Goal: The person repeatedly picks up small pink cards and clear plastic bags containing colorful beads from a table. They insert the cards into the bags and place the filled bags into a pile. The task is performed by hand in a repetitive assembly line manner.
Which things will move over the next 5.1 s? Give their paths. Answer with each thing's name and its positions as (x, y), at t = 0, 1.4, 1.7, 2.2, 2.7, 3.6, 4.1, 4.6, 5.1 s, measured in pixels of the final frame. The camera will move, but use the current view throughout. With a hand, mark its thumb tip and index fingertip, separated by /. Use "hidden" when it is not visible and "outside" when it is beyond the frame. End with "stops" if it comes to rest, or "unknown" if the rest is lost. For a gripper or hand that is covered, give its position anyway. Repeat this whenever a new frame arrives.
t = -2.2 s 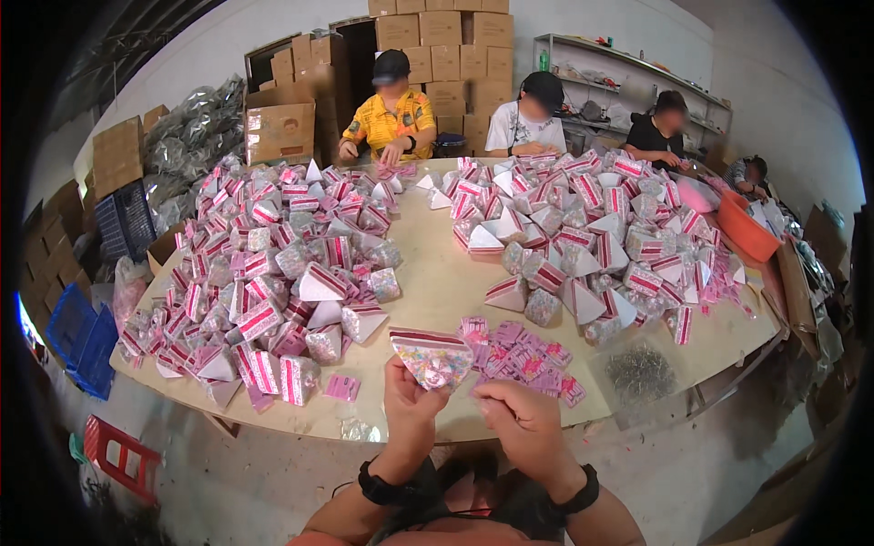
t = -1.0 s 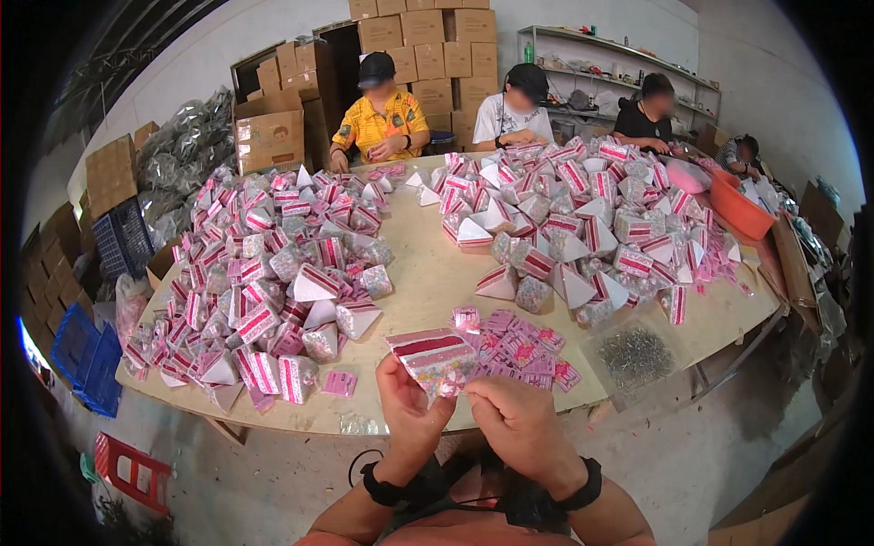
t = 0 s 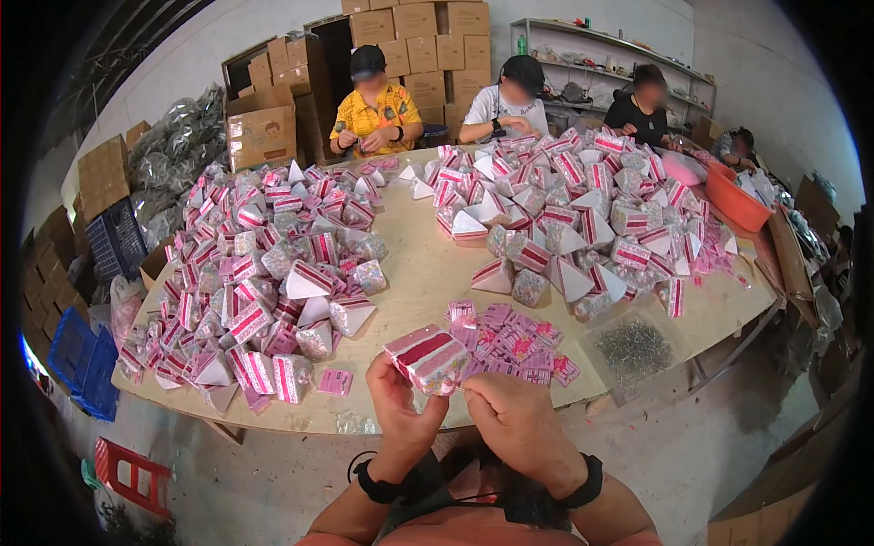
pink and white cake-slice toy: (427, 359) (430, 359) (424, 360) (431, 361) (423, 378) (429, 395) (439, 392) (433, 395) (436, 400)
left hand: (448, 388)/(398, 347) (445, 390)/(406, 352) (448, 391)/(395, 354) (450, 392)/(404, 358) (389, 371)/(418, 343) (418, 385)/(433, 355) (436, 389)/(439, 361) (433, 399)/(425, 360) (435, 404)/(429, 364)

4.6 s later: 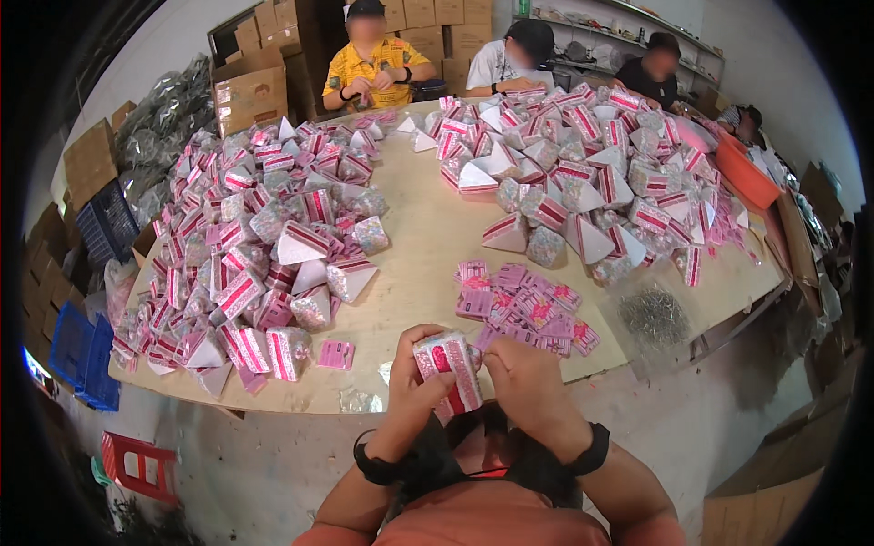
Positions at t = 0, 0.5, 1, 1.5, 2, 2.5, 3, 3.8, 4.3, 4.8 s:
pink and white cake-slice toy: (448, 371) (452, 377) (439, 376) (451, 380) (446, 381) (410, 347) (249, 189) hidden hidden hidden
small pink card tag: hidden hidden (518, 401) (521, 400) (513, 398) (457, 357) (294, 170) hidden hidden hidden
left hand: (449, 376)/(438, 330) (452, 383)/(443, 335) (432, 376)/(432, 335) (454, 381)/(446, 341) (443, 383)/(444, 340) (395, 346)/(407, 314) (253, 197)/(267, 185) (399, 372)/(400, 356) stops
right hand: (487, 359)/(491, 359) (490, 367)/(492, 362) (487, 364)/(486, 364) (492, 370)/(496, 375) (489, 365)/(495, 375) (526, 364)/(526, 371) (617, 365)/(613, 368) (644, 336)/(643, 331) (655, 324)/(653, 323) (655, 321)/(651, 319)

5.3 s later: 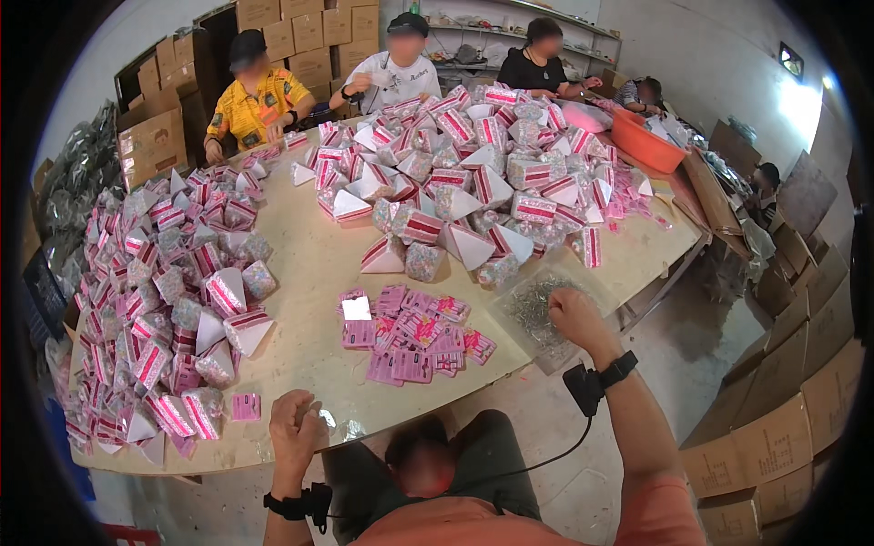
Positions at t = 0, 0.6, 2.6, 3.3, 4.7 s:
small pink card tag: hidden hidden (378, 363) (399, 387) (445, 440)
small metal tag fastener: hidden (549, 298) (483, 355) (451, 378) hidden
left hand: (311, 415)/(307, 400) (314, 411)/(309, 396) (386, 374)/(381, 347) (398, 415)/(397, 377) (375, 472)/(372, 469)
right hand: (556, 308)/(555, 310) (557, 303)/(552, 306) (487, 358)/(493, 357) (457, 370)/(461, 367) (435, 402)/(435, 407)

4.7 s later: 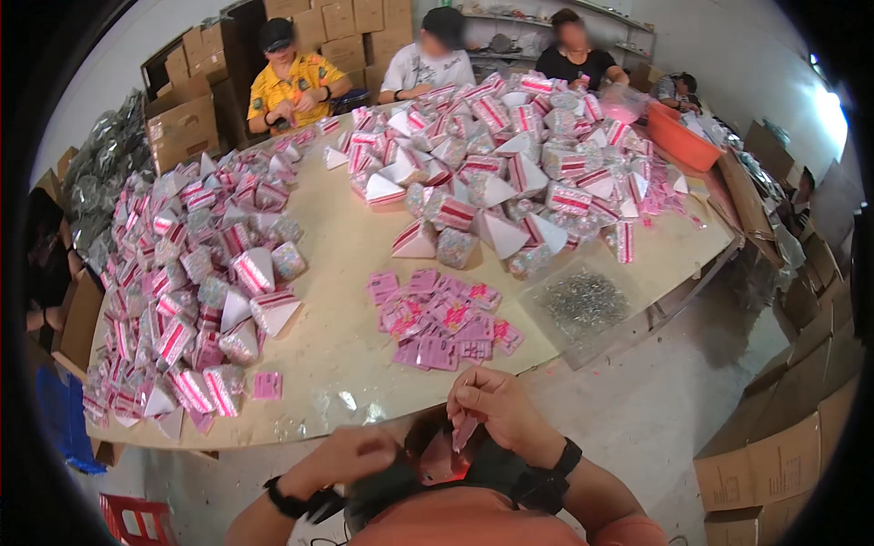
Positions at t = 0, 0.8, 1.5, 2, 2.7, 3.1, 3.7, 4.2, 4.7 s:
small pink card tag: (464, 430) (498, 451) (494, 451) (495, 448) (458, 458) (470, 470) hidden hidden hidden
small metal tag fastener: hidden hidden hidden hidden hidden hidden (409, 434) (407, 412) (407, 409)
left hand: (391, 459)/(388, 455) (364, 527)/(363, 523) (357, 525)/(357, 520) (352, 539)/(351, 533) (435, 447)/(431, 390) (428, 452)/(427, 411) (409, 433)/(404, 440) (400, 405)/(398, 424) (399, 405)/(399, 423)
right hand: (458, 391)/(457, 397) (487, 420)/(486, 426) (482, 419)/(482, 425) (483, 416)/(480, 421) (428, 411)/(426, 418) (426, 430)/(425, 437) (416, 438)/(412, 434) (414, 423)/(414, 412) (415, 425)/(417, 414)

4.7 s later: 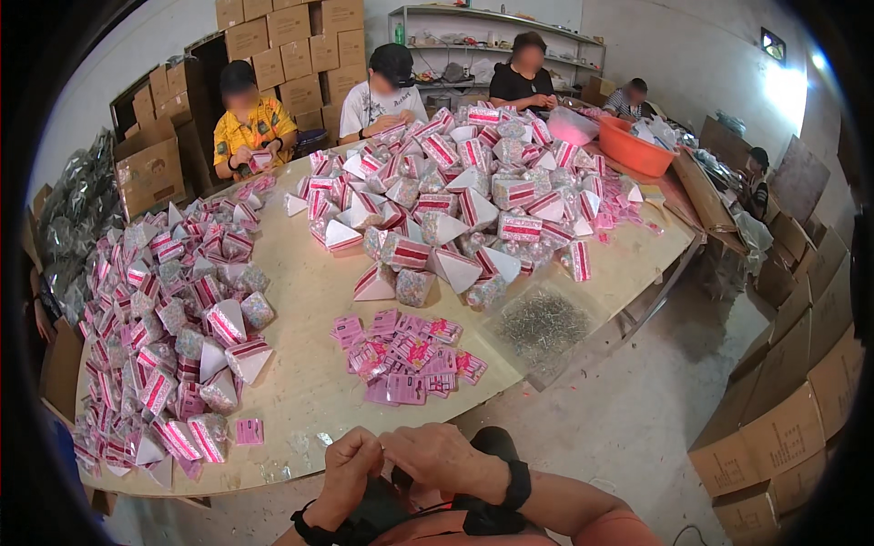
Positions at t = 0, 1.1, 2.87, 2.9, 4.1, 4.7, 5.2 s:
pink and white cake-slice toy: (374, 284) (374, 284) (371, 284) (371, 283) (357, 322) (361, 325) (338, 343)
small metal tag fastener: (381, 442) hidden hidden hidden hidden hidden (437, 395)
left hand: (374, 439)/(376, 456) (381, 475)/(378, 474) (359, 300)/(353, 277) (361, 298)/(354, 273) (313, 322)/(322, 319) (377, 346)/(354, 305) (334, 349)/(330, 326)
right hand: (391, 456)/(390, 447) (394, 463)/(393, 471) (445, 403)/(439, 402) stops

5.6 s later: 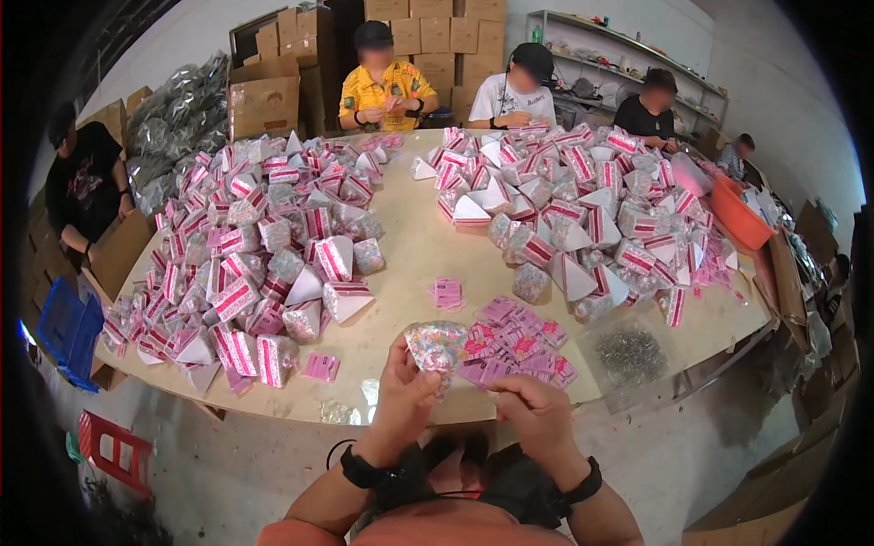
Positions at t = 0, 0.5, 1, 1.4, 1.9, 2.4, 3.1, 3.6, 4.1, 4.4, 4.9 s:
pink and white cake-slice toy: (436, 351) (422, 354) (425, 357) (429, 358) (427, 360) (426, 360) (430, 361) (431, 364) (441, 362) (439, 362) (421, 369)
small metal tag fastener: (489, 390) (452, 389) (458, 390) (460, 391) (462, 389) (459, 390) (464, 387) (462, 384) (458, 381) (456, 379) (452, 376)
left hand: (439, 372)/(422, 327) (443, 391)/(389, 328) (448, 391)/(390, 330) (452, 394)/(391, 333) (451, 395)/(386, 338) (449, 394)/(389, 336) (450, 395)/(395, 340) (450, 395)/(401, 347) (453, 384)/(412, 339) (450, 384)/(406, 337) (440, 393)/(395, 345)
right hand: (498, 397)/(493, 388) (461, 403)/(458, 385) (468, 397)/(465, 387) (470, 399)/(467, 390) (472, 399)/(470, 393) (472, 394)/(466, 387) (475, 390)/(470, 386) (474, 389)/(469, 385) (477, 381)/(472, 377) (472, 380)/(467, 377) (461, 386)/(458, 383)

